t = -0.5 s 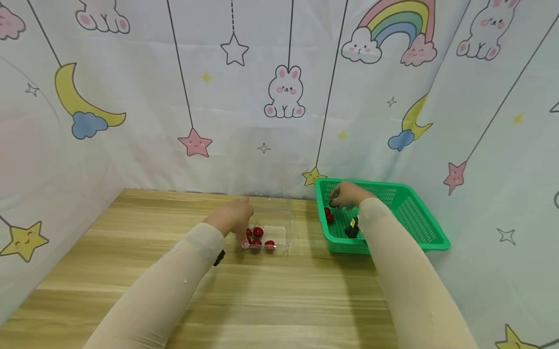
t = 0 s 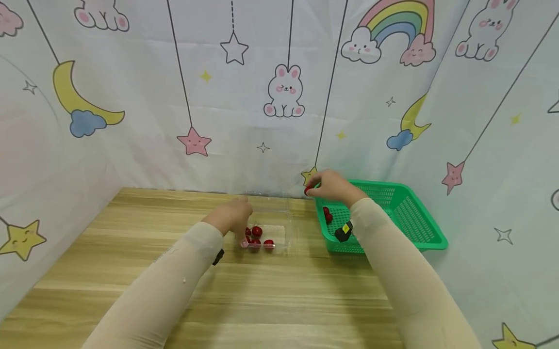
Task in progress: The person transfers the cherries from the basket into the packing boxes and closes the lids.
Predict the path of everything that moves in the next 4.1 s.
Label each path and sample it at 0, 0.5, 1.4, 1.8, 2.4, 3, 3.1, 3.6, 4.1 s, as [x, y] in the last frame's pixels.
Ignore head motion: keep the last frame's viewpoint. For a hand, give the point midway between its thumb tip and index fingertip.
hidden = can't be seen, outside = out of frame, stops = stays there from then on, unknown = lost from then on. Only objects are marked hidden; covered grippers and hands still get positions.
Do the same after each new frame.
red cherry: [308, 191] [275, 218] [258, 235] stops
right hand: [301, 192] [269, 218] [254, 233] [271, 214] [315, 193] [322, 205] [321, 208] [320, 213] [322, 213]

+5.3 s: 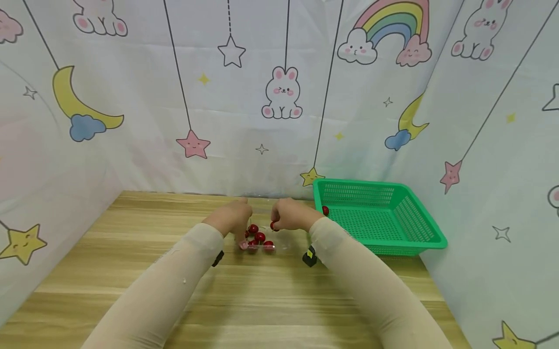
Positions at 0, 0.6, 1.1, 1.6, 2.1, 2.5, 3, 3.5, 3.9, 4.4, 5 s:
red cherry: [274, 226] [264, 230] stops
red cherry: [326, 210] [326, 210] [326, 210] [326, 210] [326, 210] [326, 210] [326, 211] [328, 210] [329, 195] [290, 205] [273, 236]
right hand: [269, 226] [262, 227] [271, 214] [307, 191] [325, 193] [321, 200] [316, 207] [318, 209] [319, 194] [283, 207] [269, 234]

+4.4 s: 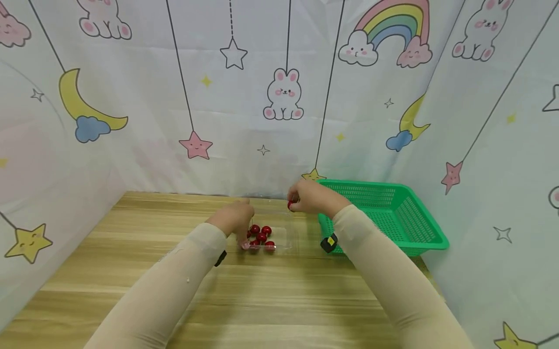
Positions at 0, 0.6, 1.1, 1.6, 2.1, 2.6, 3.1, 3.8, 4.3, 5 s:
clear plastic clamshell box: [266, 234] [266, 234] [266, 234] [263, 233] [263, 234] [263, 233] [264, 229] [263, 223] [263, 223] [266, 219]
red cherry: [291, 206] [274, 236] stops
left hand: [245, 233] [246, 231] [247, 227] [239, 209] [240, 215] [239, 214] [240, 209] [235, 196] [237, 208] [238, 213]
right hand: [284, 207] [270, 234] [272, 211] [290, 204] [285, 211] [286, 211] [286, 210] [287, 212] [289, 203] [288, 212]

